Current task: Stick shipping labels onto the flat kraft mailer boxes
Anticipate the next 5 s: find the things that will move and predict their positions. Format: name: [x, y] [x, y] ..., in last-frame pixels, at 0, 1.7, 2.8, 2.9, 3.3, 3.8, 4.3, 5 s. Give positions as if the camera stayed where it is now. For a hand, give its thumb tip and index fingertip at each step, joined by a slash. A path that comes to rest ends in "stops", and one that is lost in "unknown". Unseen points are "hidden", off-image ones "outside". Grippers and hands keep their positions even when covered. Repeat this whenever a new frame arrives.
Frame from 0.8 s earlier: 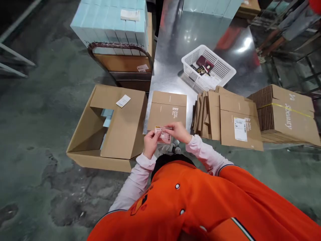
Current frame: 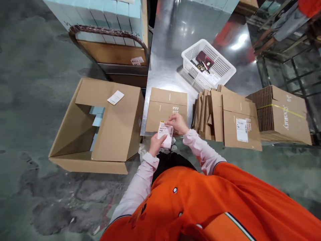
strip of white shipping labels: [165, 135] [165, 117] [157, 154] [157, 153] [151, 134] [142, 102] [158, 128] [160, 130]
flat kraft mailer box: hidden [164, 112] [164, 112] [164, 112] [162, 113] [228, 105] [238, 123] [238, 123]
left hand: [167, 135]/[165, 133] [166, 129]/[163, 126] [158, 158]/[159, 156] [156, 158]/[157, 156] unknown

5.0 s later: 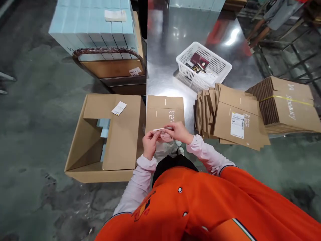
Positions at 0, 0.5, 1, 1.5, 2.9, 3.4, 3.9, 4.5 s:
strip of white shipping labels: [163, 135] [164, 142] [147, 121] [148, 113] hidden hidden hidden [164, 137]
flat kraft mailer box: [165, 114] [165, 114] [164, 116] [197, 98] [236, 116] [236, 116] hidden hidden
flat kraft mailer box: hidden hidden hidden [164, 112] [164, 112] [166, 117] [249, 99] [239, 116]
left hand: [160, 132]/[158, 132] [165, 147]/[165, 147] [147, 123]/[148, 123] [151, 120]/[151, 120] unknown
right hand: [162, 130]/[161, 129] [163, 113]/[165, 110] [169, 132]/[170, 126] [230, 121]/[235, 111] [160, 120]/[162, 110] [177, 127]/[180, 122] [267, 122]/[277, 113] [163, 136]/[163, 131]

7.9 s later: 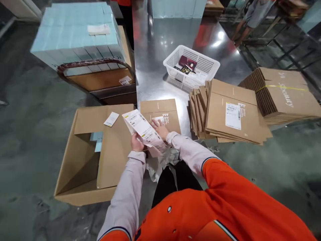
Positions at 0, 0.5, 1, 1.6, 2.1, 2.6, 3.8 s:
strip of white shipping labels: [144, 132] [150, 137] [160, 147] [161, 150] [162, 151] [159, 146] [146, 124]
flat kraft mailer box: [160, 118] [157, 118] [235, 105] [237, 112] [237, 112] [237, 112] hidden
flat kraft mailer box: hidden hidden [159, 121] [159, 121] [159, 121] [159, 121] [237, 97]
right hand: [154, 128]/[153, 127] [172, 130]/[177, 124] [266, 117]/[273, 102] [163, 153]/[163, 148] [161, 146]/[162, 147] [158, 118]/[161, 114] [279, 119]/[290, 105]

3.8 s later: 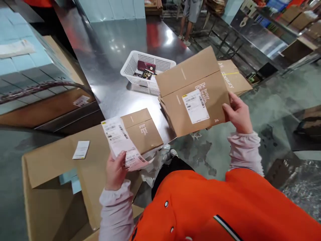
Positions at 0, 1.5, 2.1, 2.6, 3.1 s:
strip of white shipping labels: [123, 143] hidden hidden [119, 150] [143, 160]
flat kraft mailer box: [194, 92] [201, 102] [201, 102] hidden hidden
flat kraft mailer box: [138, 133] [138, 133] [135, 135] [200, 85] [197, 103]
right hand: [223, 103]/[227, 91] [132, 133]/[131, 123] [153, 136]/[155, 130] [222, 99]/[230, 84] [142, 163]/[141, 156]

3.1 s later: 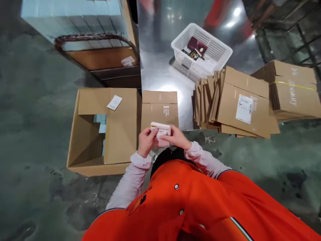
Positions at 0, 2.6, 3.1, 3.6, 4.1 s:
strip of white shipping labels: [161, 133] hidden [163, 141] stops
right hand: [160, 135]/[160, 129] [264, 114]/[279, 104] [164, 141]/[164, 140] [164, 137]/[164, 138] [163, 136]/[165, 140]

